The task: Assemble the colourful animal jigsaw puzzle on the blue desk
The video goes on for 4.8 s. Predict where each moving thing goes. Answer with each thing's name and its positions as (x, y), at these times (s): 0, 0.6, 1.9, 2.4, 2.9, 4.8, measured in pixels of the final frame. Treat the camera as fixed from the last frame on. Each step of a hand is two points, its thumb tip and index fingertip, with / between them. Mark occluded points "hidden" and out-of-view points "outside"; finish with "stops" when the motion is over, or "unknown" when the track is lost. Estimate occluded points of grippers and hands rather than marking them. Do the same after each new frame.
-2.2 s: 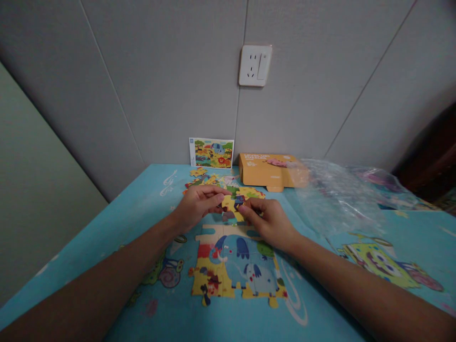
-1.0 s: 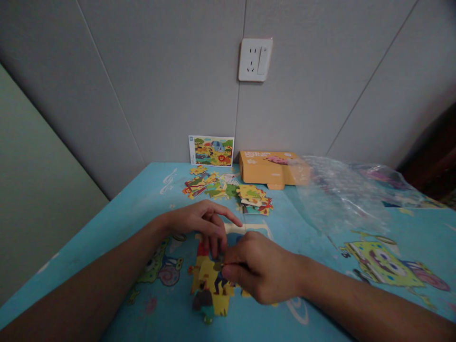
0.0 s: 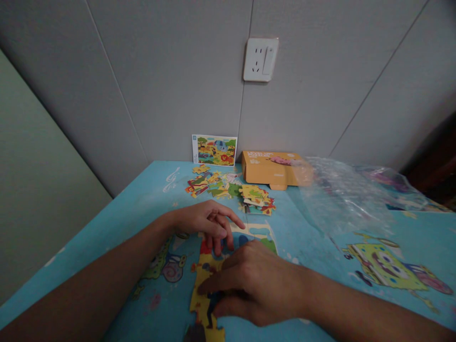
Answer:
yellow puzzle section with explorer's legs: (204, 322) (204, 322) (203, 324) (201, 321) (190, 311) (190, 311)
assembled elephant puzzle section: (239, 241) (239, 241) (239, 241) (226, 247) (227, 249) (229, 254)
left hand: (231, 238)/(246, 231) (231, 237)/(246, 230) (231, 238)/(245, 230) (218, 200)/(224, 202) (217, 214)/(223, 219) (215, 212)/(217, 218)
right hand: (216, 323)/(202, 298) (216, 326)/(200, 299) (223, 310)/(216, 308) (226, 298)/(224, 289) (240, 277)/(238, 276) unknown

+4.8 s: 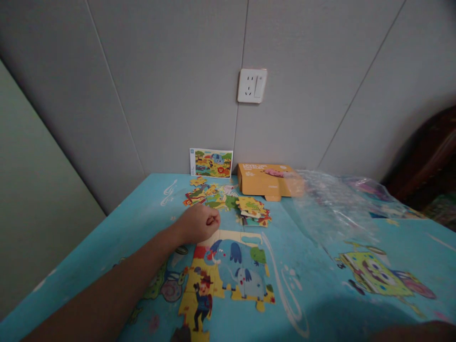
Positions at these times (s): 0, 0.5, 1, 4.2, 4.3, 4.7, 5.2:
yellow puzzle piece with green bush: (249, 204) (249, 204) (249, 204) (249, 204) (249, 204) (246, 202) (230, 199)
left hand: (213, 225)/(215, 231) (213, 224)/(215, 230) (212, 219)/(213, 226) (189, 194)/(190, 195) (194, 194)/(195, 194) (213, 204)/(217, 201) (222, 216)/(228, 197)

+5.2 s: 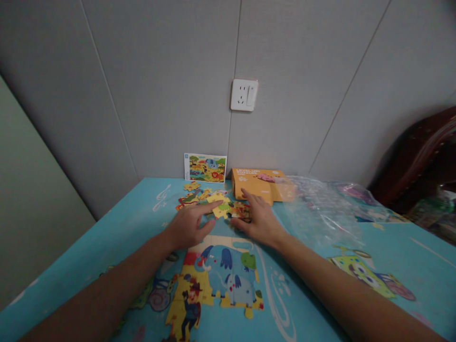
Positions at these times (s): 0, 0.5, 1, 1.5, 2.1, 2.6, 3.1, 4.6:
yellow puzzle piece with green bush: (221, 205) (218, 209) (217, 209) (216, 209) (214, 227) (201, 210) (199, 210) (195, 207)
orange and yellow puzzle piece: (242, 209) (240, 209) (241, 207) (240, 199) (226, 216) (213, 200) (212, 204) hidden
green and cream puzzle piece: hidden hidden hidden hidden hidden (232, 208) (234, 208) (215, 209)
left hand: (214, 222)/(220, 203) (212, 214)/(216, 205) (211, 215)/(217, 207) (212, 215)/(215, 198) (217, 228)/(229, 216) (207, 208)/(212, 207) (204, 209)/(209, 211) (209, 208)/(203, 207)
right hand: (233, 220)/(238, 191) (239, 217)/(241, 199) (242, 216)/(244, 196) (241, 210)/(244, 191) (232, 228)/(228, 206) (236, 217)/(237, 208) (239, 215)/(239, 205) (237, 219)/(239, 202)

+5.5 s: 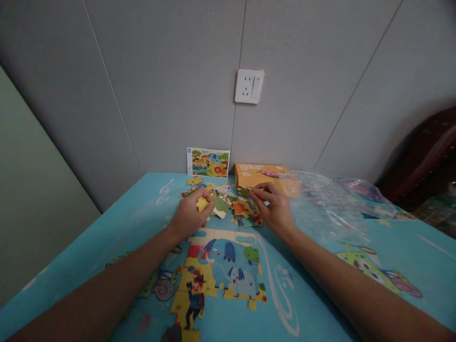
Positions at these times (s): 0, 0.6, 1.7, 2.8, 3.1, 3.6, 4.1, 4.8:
yellow puzzle piece with green bush: (202, 204) (201, 204) (203, 206) (200, 200) (201, 201) (212, 209) hidden hidden
red and orange lion puzzle piece: (242, 207) (219, 196) (219, 202) hidden hidden hidden hidden hidden
left hand: (215, 205)/(210, 202) (216, 205)/(217, 205) (216, 209)/(219, 206) (214, 205)/(212, 195) (214, 206)/(213, 196) (230, 211)/(228, 201) unknown
right hand: (250, 196)/(244, 193) (239, 215)/(240, 197) (239, 214)/(234, 200) (244, 221)/(242, 203) (243, 219)/(240, 203) (230, 224)/(228, 198) (251, 217)/(248, 202) (255, 200)/(252, 197)

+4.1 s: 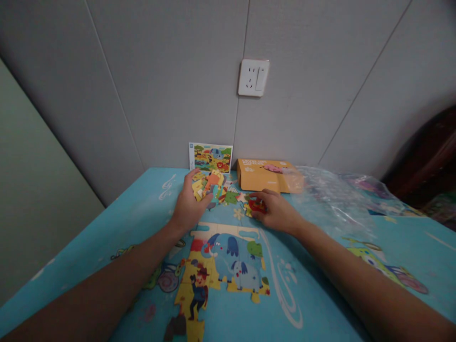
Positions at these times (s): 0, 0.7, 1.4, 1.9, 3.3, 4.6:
right hand: (254, 212)/(250, 198) (258, 195)/(255, 192) (261, 194)/(256, 190) (259, 208)/(261, 198) (263, 191)/(259, 190) (233, 211)/(231, 201)

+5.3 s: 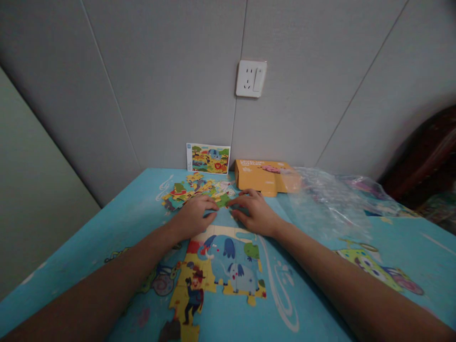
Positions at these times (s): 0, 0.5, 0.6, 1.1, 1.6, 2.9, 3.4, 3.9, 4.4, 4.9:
yellow puzzle section with explorer's legs: (182, 318) (182, 318) (182, 318) (182, 318) (182, 318) (181, 301) (185, 295) stops
assembled elephant puzzle section: (221, 262) (221, 262) (221, 262) (221, 262) (221, 262) (221, 250) stops
green foliage puzzle piece: (223, 200) (223, 200) (223, 200) (224, 200) (229, 206) (232, 206) (231, 208) (241, 207) (269, 239) (264, 238)
left hand: (215, 213)/(221, 213) (213, 211)/(218, 205) (213, 211)/(218, 204) (212, 212)/(218, 205) (210, 214)/(221, 209) (217, 279)/(244, 244) (217, 280)/(244, 244) (217, 279)/(243, 244) (221, 277)/(242, 236) (228, 283)/(245, 235)
right hand: (235, 213)/(229, 206) (233, 216)/(229, 207) (235, 216)/(230, 208) (236, 215)/(231, 208) (236, 221)/(228, 215) (246, 210)/(240, 202) (234, 215)/(227, 205) (237, 213)/(237, 196) (251, 227)/(259, 230) (248, 230)/(250, 215)

